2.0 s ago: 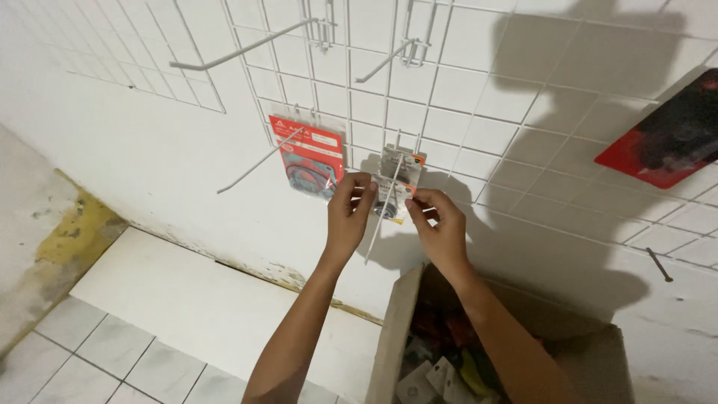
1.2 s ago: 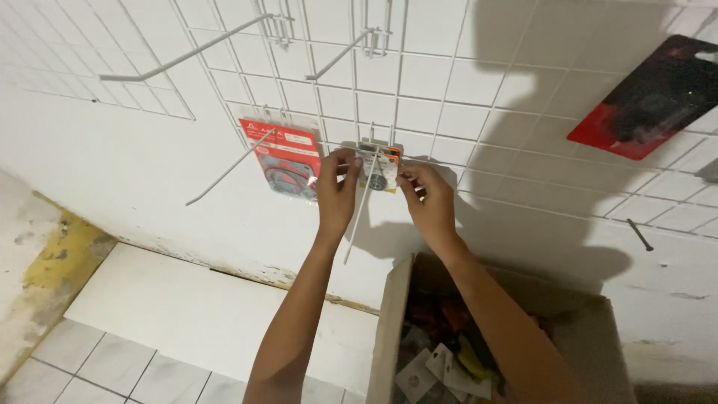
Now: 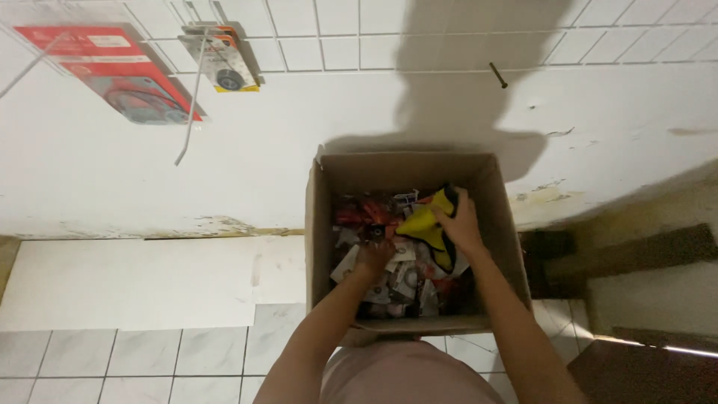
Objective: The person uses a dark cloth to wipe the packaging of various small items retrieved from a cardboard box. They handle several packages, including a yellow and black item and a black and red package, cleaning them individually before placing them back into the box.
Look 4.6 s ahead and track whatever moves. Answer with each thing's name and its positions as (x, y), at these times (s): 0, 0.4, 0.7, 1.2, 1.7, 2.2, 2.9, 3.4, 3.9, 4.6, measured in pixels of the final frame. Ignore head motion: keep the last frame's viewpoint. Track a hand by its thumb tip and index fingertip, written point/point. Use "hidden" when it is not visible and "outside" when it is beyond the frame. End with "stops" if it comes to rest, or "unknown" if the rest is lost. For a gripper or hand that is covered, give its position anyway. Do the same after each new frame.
dark gray and yellow cloth: (432, 228) (419, 235) (431, 220) (428, 213) (422, 221) (462, 206) (419, 200) (412, 223) (431, 202) (435, 197)
black, silver and orange oil seal kit package: hidden hidden (396, 240) (394, 241) (389, 240) (394, 217) (402, 238) (410, 232) (410, 239) (410, 232)
left hand: (379, 264)/(390, 249) (372, 250)/(371, 237) (360, 230)/(344, 212) (376, 271)/(388, 252) (372, 256)/(373, 255) (381, 224)/(366, 212) (396, 244)/(397, 242) (394, 250)/(385, 210) (401, 259)/(394, 215) (403, 252)/(395, 210)
right hand: (434, 206)/(453, 188) (424, 246)/(427, 214) (439, 225)/(449, 215) (430, 211)/(442, 209) (425, 216)/(438, 211) (465, 195)/(484, 190) (407, 212)/(415, 189) (397, 237)/(407, 210) (422, 205)/(430, 185) (427, 198)/(429, 182)

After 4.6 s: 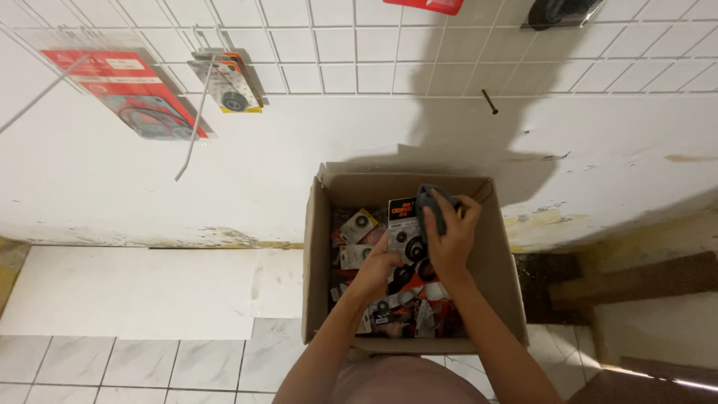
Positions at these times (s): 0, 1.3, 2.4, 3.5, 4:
dark gray and yellow cloth: (435, 209) (427, 243) (422, 249) (384, 278) (405, 240)
black, silver and orange oil seal kit package: (412, 244) (398, 267) (394, 257) (397, 240) (423, 179)
left hand: (404, 262)/(398, 221) (380, 285)/(385, 239) (374, 260)/(387, 249) (368, 220)/(392, 236) (367, 154)/(415, 177)
right hand: (428, 209)/(430, 193) (425, 255)/(415, 237) (411, 257)/(418, 234) (382, 292)/(372, 273) (381, 265)/(391, 237)

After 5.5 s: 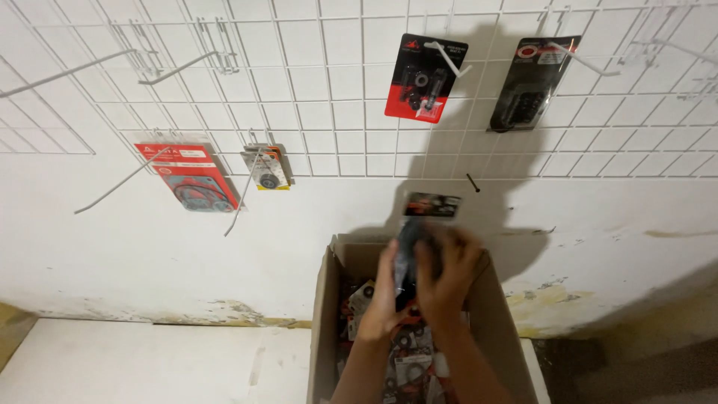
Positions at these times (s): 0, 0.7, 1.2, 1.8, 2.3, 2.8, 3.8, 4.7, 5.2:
dark gray and yellow cloth: (417, 247) (428, 242) (401, 268) (447, 218) (417, 226) (404, 231) (441, 232) (442, 226) (428, 241)
black, silver and orange oil seal kit package: (420, 247) (419, 239) (406, 232) (417, 248) (419, 248) (420, 240) (412, 244) (417, 253) (414, 253)
left hand: (390, 249)/(413, 240) (387, 219)/(405, 232) (369, 214)/(382, 226) (374, 230)/(399, 236) (394, 218)/(396, 230) (395, 308)/(387, 238) (372, 222)/(387, 234) (416, 309)/(392, 246) (411, 299)/(388, 239)
right hand: (419, 247)/(431, 229) (405, 253)/(419, 232) (386, 286)/(392, 257) (432, 219)/(446, 200) (400, 241)/(404, 219) (391, 246)/(391, 229) (427, 231)/(436, 213) (431, 226)/(441, 208) (411, 247)/(419, 225)

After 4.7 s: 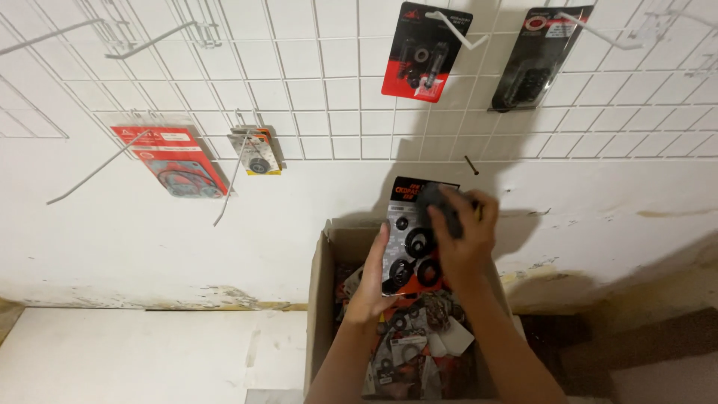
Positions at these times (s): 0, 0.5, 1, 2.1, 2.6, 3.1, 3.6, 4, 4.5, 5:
dark gray and yellow cloth: (442, 209) (427, 225) (411, 232) (452, 197) (439, 215) (433, 210) (452, 205) (446, 210) (462, 204) (434, 225)
left hand: (415, 293)/(390, 230) (410, 284)/(386, 223) (380, 232)/(401, 221) (409, 293)/(396, 232) (402, 218)/(397, 225) (394, 221)/(393, 227) (377, 210)/(402, 212) (373, 223)/(389, 229) (375, 213)/(373, 222) (387, 222)/(388, 224)
right hand: (430, 209)/(440, 191) (409, 231)/(417, 208) (395, 245)/(404, 217) (440, 199)/(453, 180) (422, 221)/(433, 199) (415, 217)/(426, 194) (436, 209)/(448, 191) (430, 217)/(440, 198) (439, 209)/(454, 192) (415, 234)/(426, 214)

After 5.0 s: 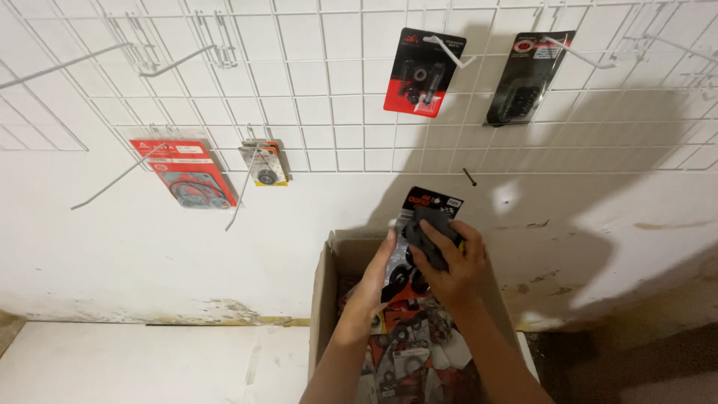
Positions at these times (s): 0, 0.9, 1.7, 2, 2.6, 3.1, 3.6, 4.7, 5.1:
dark gray and yellow cloth: (431, 235) (437, 219) (436, 231) (403, 272) (445, 235) (440, 247) (439, 255) (441, 248) (419, 259)
black, silver and orange oil seal kit package: (418, 245) (421, 250) (422, 244) (408, 234) (407, 238) (406, 232) (404, 227) (413, 220) (407, 213)
left hand: (386, 231)/(387, 236) (398, 223)/(407, 231) (388, 222)/(388, 235) (371, 221)/(396, 223) (366, 212)/(390, 225) (413, 260)/(376, 219) (413, 251)/(372, 218) (388, 243)/(401, 225) (382, 240)/(396, 224)
right hand: (413, 243)/(423, 224) (428, 220)/(440, 202) (428, 232)/(435, 209) (393, 287)/(397, 262) (433, 236)/(441, 217) (432, 249)/(442, 229) (424, 267)/(443, 239) (431, 265)/(437, 234) (410, 279)/(410, 250)

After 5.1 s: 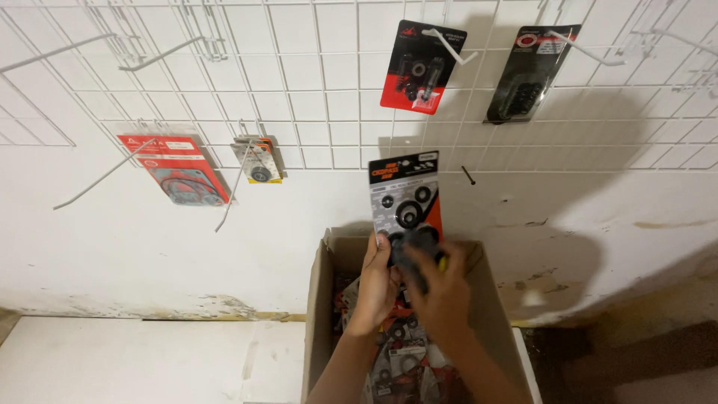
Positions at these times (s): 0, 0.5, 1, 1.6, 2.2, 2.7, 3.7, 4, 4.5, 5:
dark gray and yellow cloth: (418, 256) (419, 267) (457, 229) (419, 250) (440, 222) (449, 217) (433, 239) (429, 244) (437, 234) (408, 258)
black, silver and orange oil seal kit package: (406, 209) (406, 211) (411, 222) (411, 216) (423, 215) (422, 218) (415, 240) (419, 243) (418, 252) (415, 255)
left hand: (381, 237)/(395, 220) (382, 240)/(393, 221) (383, 238)/(388, 223) (382, 241)/(386, 227) (393, 233)/(403, 219) (392, 241)/(399, 227) (396, 260)/(393, 244) (399, 263)/(395, 248) (398, 269)/(396, 251) (400, 273)/(396, 247)
right hand: (409, 276)/(409, 247) (414, 283)/(416, 253) (445, 231)/(457, 217) (413, 260)/(415, 237) (426, 237)/(432, 210) (433, 217)/(440, 197) (417, 247)/(425, 226) (415, 250)/(419, 230) (423, 237)/(432, 224) (396, 265)/(398, 244)

